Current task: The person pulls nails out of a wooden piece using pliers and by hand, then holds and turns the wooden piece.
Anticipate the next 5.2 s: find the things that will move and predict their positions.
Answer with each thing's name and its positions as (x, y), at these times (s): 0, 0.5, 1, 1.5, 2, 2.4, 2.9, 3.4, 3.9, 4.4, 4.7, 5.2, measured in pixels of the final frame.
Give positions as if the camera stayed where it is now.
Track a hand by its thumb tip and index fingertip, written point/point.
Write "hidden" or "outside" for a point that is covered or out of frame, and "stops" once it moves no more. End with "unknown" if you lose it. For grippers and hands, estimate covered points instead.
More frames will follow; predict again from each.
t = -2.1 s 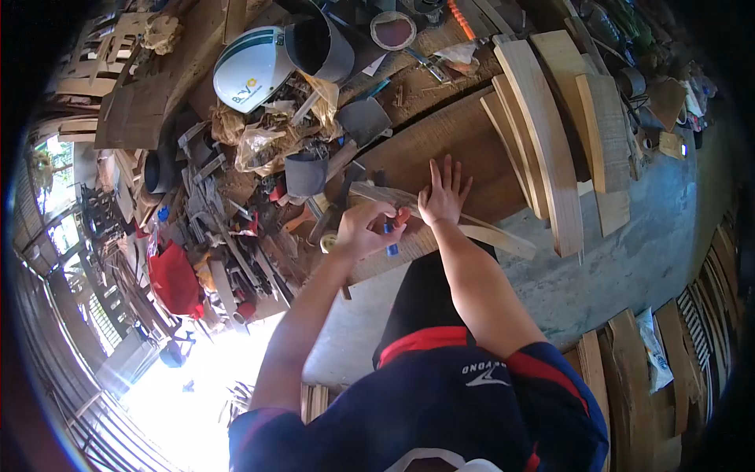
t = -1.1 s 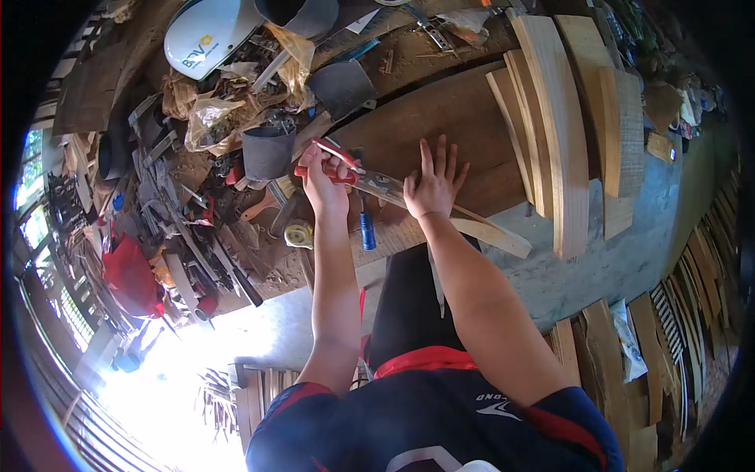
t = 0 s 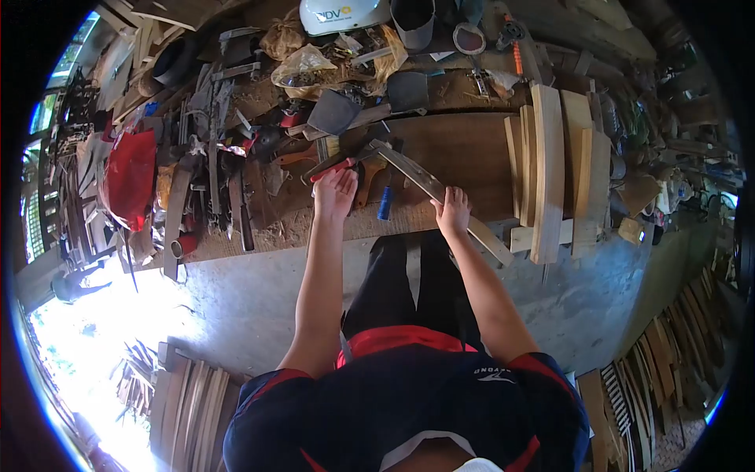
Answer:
curved wooden piece: (444, 197) (477, 190) (510, 230) (548, 270) (526, 336) (532, 332) (539, 305) (556, 306) (554, 304) (557, 299) (552, 297) (527, 299)
left hand: (331, 170)/(341, 167) (354, 214)/(365, 211) (473, 286)/(496, 230) (503, 355)/(509, 360) (486, 365)/(482, 375) (496, 350)/(490, 365) outside unknown
right hand: (433, 200)/(448, 186) (495, 207)/(482, 201) (552, 273)/(500, 275) (532, 314)/(499, 331) (495, 393)/(510, 331) (507, 388)/(506, 335) (521, 355)/(513, 305) (532, 356)/(527, 302) (541, 354)/(524, 306) (543, 334)/(533, 298) (516, 312)/(529, 303) (504, 313)/(530, 308)

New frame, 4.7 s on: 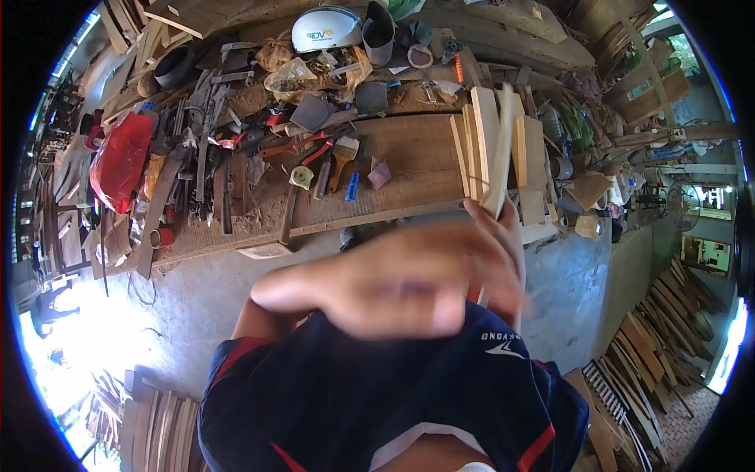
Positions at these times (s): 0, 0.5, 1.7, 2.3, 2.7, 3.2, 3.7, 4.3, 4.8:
curved wooden piece: (497, 189) (485, 238) (419, 165) (424, 167) (424, 163) stops
red-handled pliers: (317, 147) (311, 141) (353, 158) (398, 163) (410, 150) (398, 150) (388, 168) (394, 148) (397, 136)
left hand: (464, 317)/(516, 311) (332, 158)/(328, 149) (354, 173)/(351, 152) (397, 175)/(405, 169) (405, 160)/(414, 157) (394, 161)/(396, 161) (397, 163)/(397, 164) (394, 153)/(387, 150) (399, 139)/(402, 122)
right hand: (470, 202)/(481, 204) (468, 255)/(490, 246) (412, 158)/(426, 167) (429, 157)/(440, 155) stops

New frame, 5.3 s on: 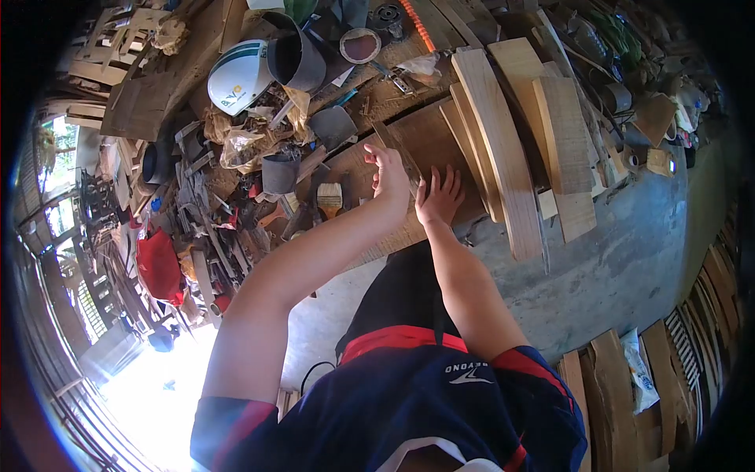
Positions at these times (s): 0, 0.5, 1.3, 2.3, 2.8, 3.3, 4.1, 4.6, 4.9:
curved wooden piece: (420, 189) (420, 189) hidden (422, 189) hidden hidden (431, 200) stops
red-handled pliers: (380, 175) (381, 168) (381, 165) (371, 187) (376, 191) (387, 175) (385, 165) (392, 166) (393, 165)
left hand: (367, 184)/(369, 171) (368, 179)/(373, 164) (369, 173)/(384, 148) (366, 207)/(371, 204) (381, 193)/(391, 204) (397, 173)/(392, 193) (395, 166)/(385, 184) (406, 168)/(394, 186) (403, 165)/(394, 184)

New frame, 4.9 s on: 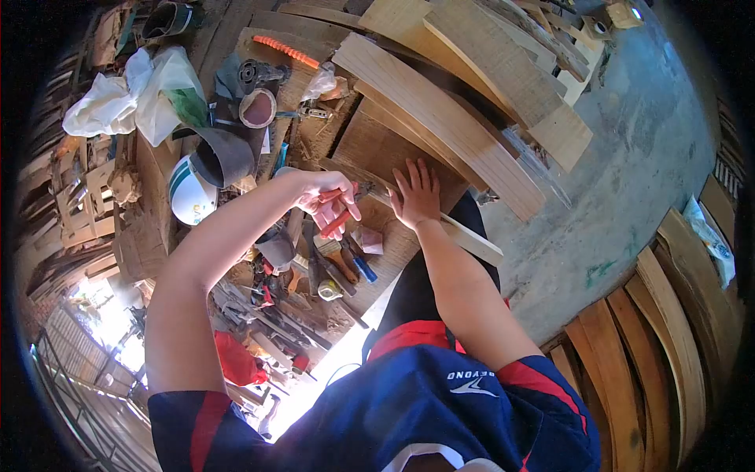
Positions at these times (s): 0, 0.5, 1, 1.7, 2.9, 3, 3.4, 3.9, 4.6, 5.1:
red-handled pliers: (342, 204) (345, 202) (338, 206) (340, 208) (345, 196) (347, 197) (347, 193) (335, 184) (326, 190) (327, 192)
left hand: (350, 200)/(356, 219) (356, 192)/(356, 204) (335, 210)/(345, 215) (343, 209)/(348, 218) (357, 193)/(356, 210) (360, 195)/(360, 210) (356, 202)/(350, 205) (348, 187)/(343, 195) (335, 188)/(319, 179) (330, 205)/(323, 200)
right hand: (392, 192)/(397, 170) (392, 192)/(397, 169) (392, 191)/(397, 170) (392, 191)/(397, 170) (392, 192)/(397, 169) (393, 192)/(397, 169) (392, 192)/(395, 167) (378, 186)/(383, 157) (377, 187)/(380, 159) (374, 191)/(378, 161)

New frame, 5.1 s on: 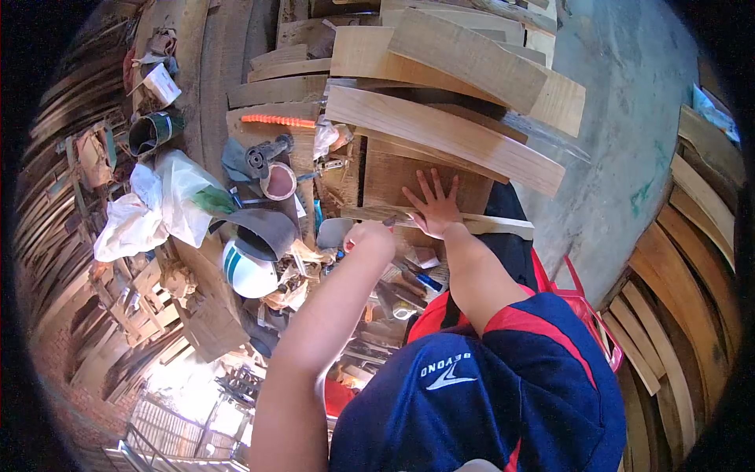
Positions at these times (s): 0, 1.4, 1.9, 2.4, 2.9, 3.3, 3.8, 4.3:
red-handled pliers: (372, 234) (375, 245) (373, 247) (378, 246) (375, 250) (376, 249) (369, 256) (368, 254)
left hand: (378, 245)/(370, 241) (383, 257)/(375, 255) (381, 256)/(373, 257) (386, 259)/(379, 255) (386, 264)/(380, 263) (383, 269)/(378, 259) (380, 259)/(375, 259) (372, 261)/(373, 263)

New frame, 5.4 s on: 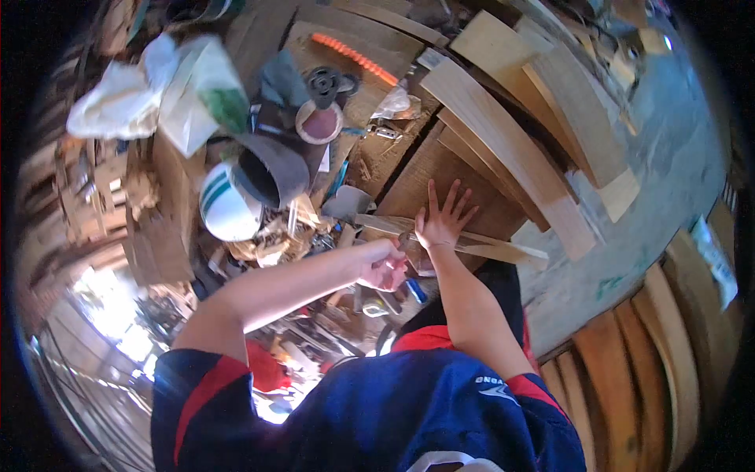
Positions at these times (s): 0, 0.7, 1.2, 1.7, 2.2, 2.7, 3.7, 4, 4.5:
red-handled pliers: (390, 258) (391, 250) (396, 248) (393, 251) (389, 252) (399, 249) (396, 268) (404, 297) (387, 352)
left hand: (406, 253)/(406, 263) (394, 266)/(395, 269) (402, 259)/(405, 259) (401, 266)/(404, 267) (395, 272)/(396, 275) (401, 245)/(410, 247) (399, 271)/(411, 266) (411, 305)/(420, 291) (392, 355)/(393, 341)

